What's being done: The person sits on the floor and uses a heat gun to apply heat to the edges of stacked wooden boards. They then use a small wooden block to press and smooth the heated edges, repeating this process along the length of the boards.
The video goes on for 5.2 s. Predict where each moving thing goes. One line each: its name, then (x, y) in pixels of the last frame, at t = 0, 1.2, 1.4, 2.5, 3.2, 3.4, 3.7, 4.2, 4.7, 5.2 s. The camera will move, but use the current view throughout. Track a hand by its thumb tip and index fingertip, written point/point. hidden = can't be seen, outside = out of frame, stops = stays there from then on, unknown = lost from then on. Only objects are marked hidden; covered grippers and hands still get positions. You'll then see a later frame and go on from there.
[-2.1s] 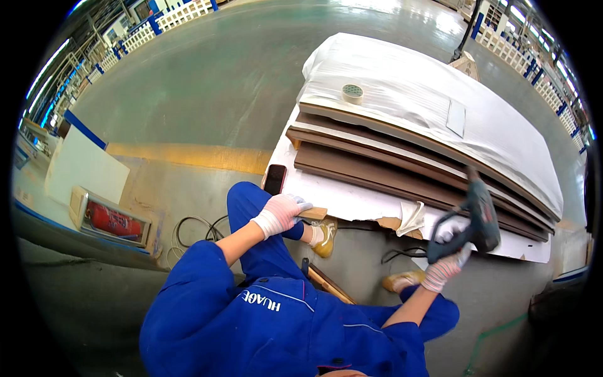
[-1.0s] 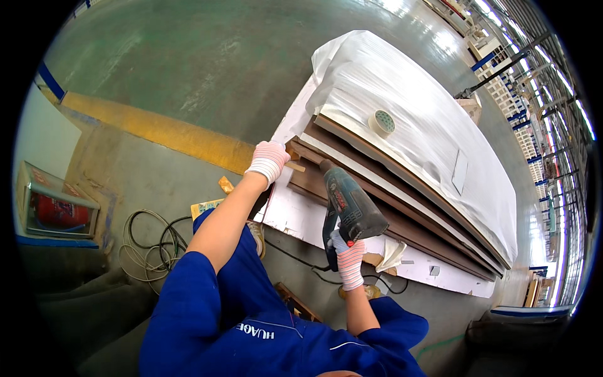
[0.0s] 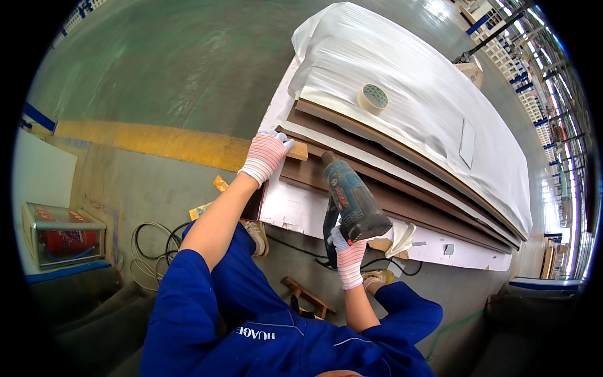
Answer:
teal Bosch heat gun: (351, 203) (365, 227) (365, 235) (415, 282) (405, 278) (403, 278) (402, 277) (400, 277) (397, 278) (392, 277)
small wooden block: (292, 149) (300, 147) (301, 146) (306, 207) stops
left hand: (281, 148)/(290, 141) (286, 143)/(289, 141) (288, 142)/(289, 141) (279, 135)/(279, 126) (279, 132)/(279, 125) (278, 132)/(278, 128) (283, 136)/(285, 124) (284, 132)/(287, 128) (283, 131)/(284, 130) (278, 129)/(280, 129)
right hand: (335, 230)/(341, 221) (345, 252)/(351, 249) (346, 263)/(348, 263) (389, 298)/(393, 291) (380, 298)/(384, 290) (378, 296)/(383, 291) (375, 295)/(380, 290) (374, 295)/(379, 291) (373, 295)/(376, 294) (369, 294)/(373, 291)

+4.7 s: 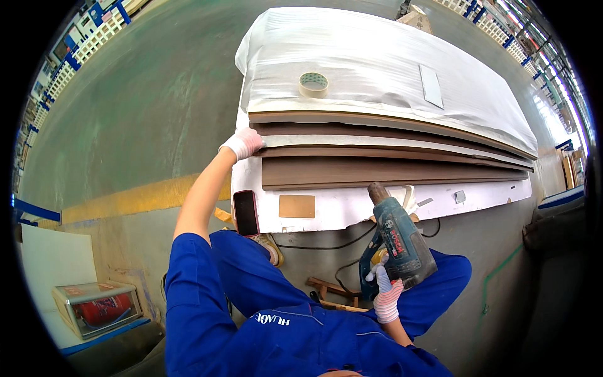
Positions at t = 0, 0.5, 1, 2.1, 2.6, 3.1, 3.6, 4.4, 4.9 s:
teal Bosch heat gun: (399, 242) (394, 243) (392, 242) (388, 242) (391, 240) (332, 199) (305, 183) (312, 180) (336, 186)
small wooden block: (297, 206) (297, 206) (297, 206) (297, 206) (301, 206) (298, 220) (249, 167) (258, 157) (266, 156)
left hand: (251, 147)/(252, 146) (246, 147)/(247, 146) (244, 149)/(243, 148) (199, 145)/(199, 148) (301, 231)/(305, 197) (287, 226)/(289, 222) (236, 170)/(245, 162) (244, 161)/(254, 153) (256, 157)/(261, 151)
right hand: (379, 267)/(383, 265) (375, 267)/(380, 263) (376, 268)/(380, 261) (369, 269)/(374, 264) (373, 269)/(377, 262) (328, 232)/(333, 225) (302, 215)/(307, 207) (307, 213)/(313, 210) (328, 218)/(333, 215)

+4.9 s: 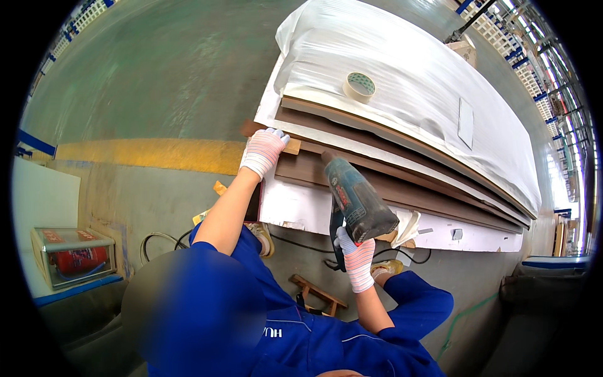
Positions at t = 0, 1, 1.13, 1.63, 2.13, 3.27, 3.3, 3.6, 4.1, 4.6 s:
teal Bosch heat gun: (356, 200) (402, 225) (408, 225) (422, 223) (443, 227) (463, 242) (461, 242) (445, 234) (432, 213) (404, 212)
small wooden block: (287, 145) (335, 157) (350, 160) (387, 172) (408, 178) (432, 188) (427, 187) (392, 173) (360, 163) (311, 149)
left hand: (277, 143)/(283, 138) (318, 154)/(319, 151) (330, 157)/(331, 154) (361, 167)/(362, 162) (385, 173)/(386, 166) (408, 178)/(411, 175) (403, 176)/(406, 173) (364, 165)/(367, 161) (330, 158)/(334, 153) (289, 146)/(291, 143)
right hand: (340, 230)/(345, 227) (385, 252)/(387, 250) (393, 252)/(396, 249) (410, 247)/(410, 247) (432, 248)/(433, 244) (450, 257)/(450, 255) (448, 257)/(448, 254) (433, 252)/(433, 250) (421, 234)/(421, 231) (390, 235)/(393, 230)

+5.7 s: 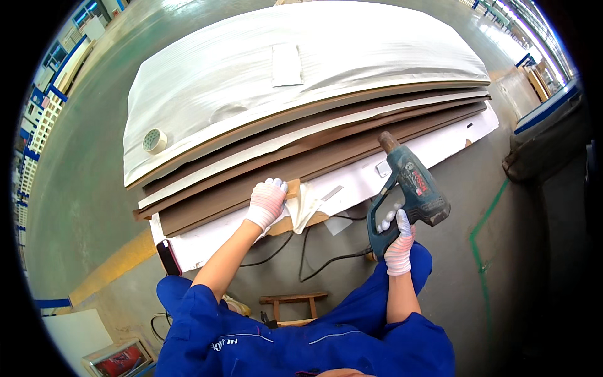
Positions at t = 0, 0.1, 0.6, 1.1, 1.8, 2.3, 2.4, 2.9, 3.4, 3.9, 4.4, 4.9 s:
teal Bosch heat gun: (412, 185) (417, 174) (407, 181) (347, 173) (339, 173) (337, 172) (332, 173) (343, 173) (474, 155) (473, 157) (468, 154) (466, 154)
small wooden block: (288, 189) (296, 181) (298, 189) (287, 180) (287, 177) (290, 178) (289, 178) (295, 171) (317, 147) (317, 145) (319, 145) (286, 156)
left hand: (280, 198)/(281, 191) (287, 190)/(288, 183) (287, 197)/(285, 192) (280, 191)/(277, 183) (286, 188)/(281, 179) (287, 189)/(283, 181) (286, 189)/(282, 181) (283, 185)/(284, 173) (308, 156)/(308, 149) (311, 148)/(309, 146) (308, 156)/(308, 151) (275, 168)/(275, 160)
right hand: (401, 213)/(398, 209) (408, 200)/(405, 196) (402, 208)/(402, 204) (346, 202)/(350, 192) (339, 201)/(343, 189) (334, 200)/(339, 188) (332, 203)/(337, 190) (341, 201)/(346, 198) (466, 170)/(461, 167) (466, 173)/(461, 169) (462, 172)/(457, 168) (459, 173)/(455, 169)

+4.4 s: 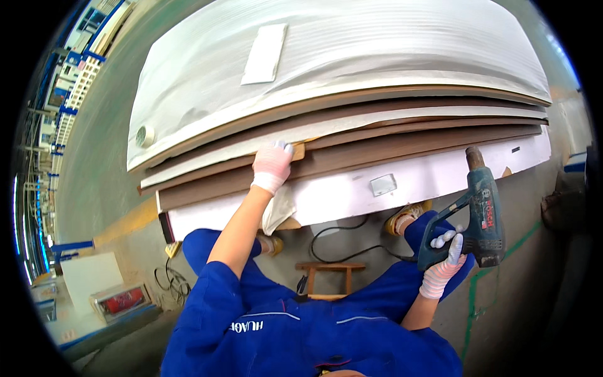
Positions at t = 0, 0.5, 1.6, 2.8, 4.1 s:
teal Bosch heat gun: (481, 212) (480, 211) (481, 218) (463, 211) (355, 186)
small wooden block: (289, 153) (253, 161) (322, 145) (283, 149) (278, 211)
left hand: (285, 160)/(285, 154) (250, 168)/(249, 160) (317, 148)/(318, 141) (274, 152)/(276, 146) (274, 170)/(270, 159)
right hand: (461, 236)/(459, 225) (458, 234)/(457, 225) (461, 238)/(459, 227) (444, 235)/(443, 230) (341, 213)/(343, 210)

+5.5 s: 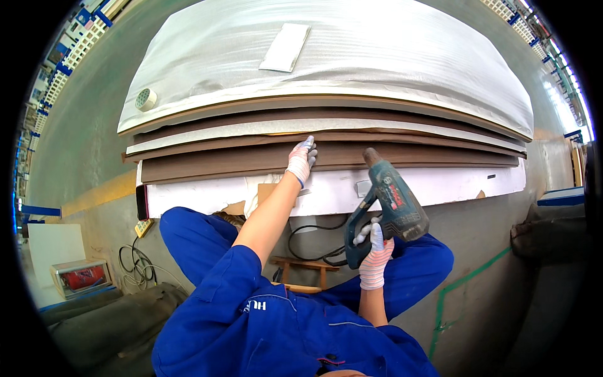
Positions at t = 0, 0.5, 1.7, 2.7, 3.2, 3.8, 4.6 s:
teal Bosch heat gun: (394, 201) (409, 209) (346, 192) (395, 218) (396, 218) (392, 213) (434, 234)
small wooden block: (268, 193) (268, 193) (277, 197) (278, 149) (279, 145) (278, 134) (314, 139)
left hand: (312, 137)/(310, 140) (311, 139)/(308, 141) (285, 210)/(287, 179) (277, 138)/(277, 142) (276, 135)/(276, 139) (271, 136)/(277, 138) (299, 125)/(313, 132)
right hand: (376, 225)/(376, 219) (391, 230)/(391, 226) (329, 219)/(332, 214) (372, 246)/(371, 238) (375, 243)/(374, 236) (372, 240)/(372, 234) (410, 257)/(411, 249)

